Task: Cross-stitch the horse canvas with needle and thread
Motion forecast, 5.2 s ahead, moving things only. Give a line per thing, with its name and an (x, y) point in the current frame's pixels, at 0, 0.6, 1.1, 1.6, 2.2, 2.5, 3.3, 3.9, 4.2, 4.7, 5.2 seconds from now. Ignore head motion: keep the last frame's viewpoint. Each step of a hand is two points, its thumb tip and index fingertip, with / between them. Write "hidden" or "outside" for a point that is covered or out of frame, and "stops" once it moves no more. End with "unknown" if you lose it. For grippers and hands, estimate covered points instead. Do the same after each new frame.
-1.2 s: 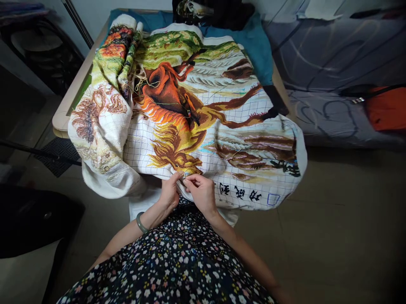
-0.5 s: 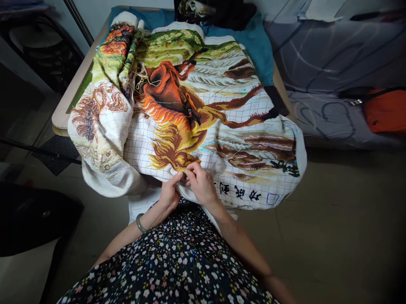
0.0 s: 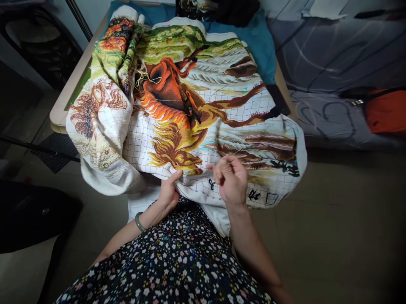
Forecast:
needle with thread: (223, 159) (190, 174) (189, 173) (186, 177) (185, 177) (185, 177) (199, 161) (202, 168) (190, 175) (190, 174) (186, 177)
right hand: (222, 159)/(221, 164) (192, 176)/(185, 175) (190, 176)/(185, 176) (187, 178)/(186, 181) (185, 177)/(184, 179) (185, 177)/(184, 179) (199, 160)/(200, 165) (203, 170)/(203, 171) (192, 177)/(187, 177) (191, 177)/(186, 178) (185, 179)/(186, 182)

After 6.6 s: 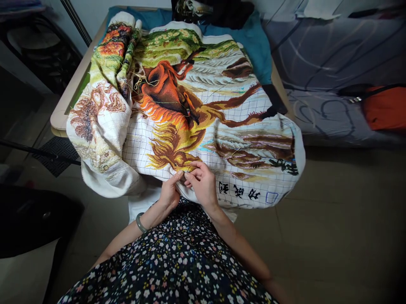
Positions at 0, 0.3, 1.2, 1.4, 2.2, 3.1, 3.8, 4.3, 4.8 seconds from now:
needle with thread: (185, 173) (209, 159) (190, 174) (189, 174) (189, 175) (186, 178) stops
right hand: (185, 171)/(189, 169) (209, 158)/(208, 162) (193, 178)/(186, 176) (192, 177)/(186, 177) (191, 178)/(185, 177) (186, 180)/(186, 182) stops

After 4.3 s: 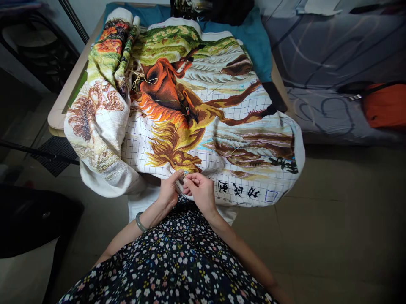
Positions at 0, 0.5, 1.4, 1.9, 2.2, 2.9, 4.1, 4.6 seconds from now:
needle with thread: (184, 177) (183, 178) (189, 167) (210, 164) (189, 175) (187, 174) (185, 177) (185, 177)
right hand: (183, 177)/(185, 179) (185, 176)/(184, 179) (191, 165)/(192, 169) (208, 164)/(209, 168) (192, 178)/(186, 177) (189, 177)/(186, 179) (186, 178)/(185, 181) (185, 178)/(187, 178)

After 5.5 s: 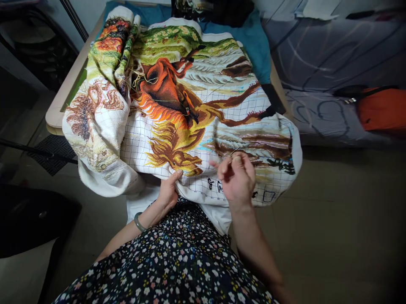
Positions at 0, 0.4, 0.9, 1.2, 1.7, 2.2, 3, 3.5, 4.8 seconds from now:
needle with thread: (233, 156) (190, 174) (189, 174) (188, 173) (186, 177) (186, 175) (187, 167) (219, 161) (187, 175)
right hand: (235, 154)/(232, 159) (191, 178)/(187, 177) (191, 177)/(186, 177) (188, 176)/(187, 179) (185, 177)/(186, 181) (185, 174)/(191, 177) (188, 167)/(188, 171) (217, 160)/(216, 167) (189, 179)/(186, 177)

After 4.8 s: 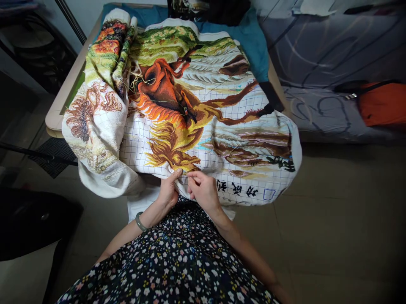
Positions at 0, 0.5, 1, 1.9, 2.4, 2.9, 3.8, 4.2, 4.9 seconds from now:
needle with thread: (187, 175) (187, 174) (184, 177) (185, 176) (183, 176) (183, 176) (184, 173) (212, 155) (188, 175)
right hand: (188, 178)/(185, 177) (187, 176)/(186, 177) (183, 178)/(185, 180) (186, 179)/(185, 178) (184, 178)/(184, 178) (184, 176)/(183, 177) (185, 173)/(190, 172) (210, 154)/(210, 159) (190, 177)/(187, 177)

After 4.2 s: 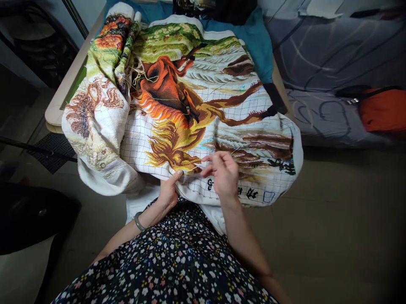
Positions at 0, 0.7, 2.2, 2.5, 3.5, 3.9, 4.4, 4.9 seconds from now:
needle with thread: (214, 155) (188, 175) (191, 172) (190, 172) stops
left hand: (183, 170)/(172, 158) (183, 173)/(172, 159) (187, 177)/(184, 168) (185, 177)/(184, 169) (184, 177)/(182, 174) (184, 176)/(182, 171) stops
right hand: (212, 154)/(211, 159) (190, 177)/(187, 176) (192, 172)/(191, 174) (190, 170)/(190, 173) (188, 171)/(188, 174) (188, 174)/(188, 176) stops

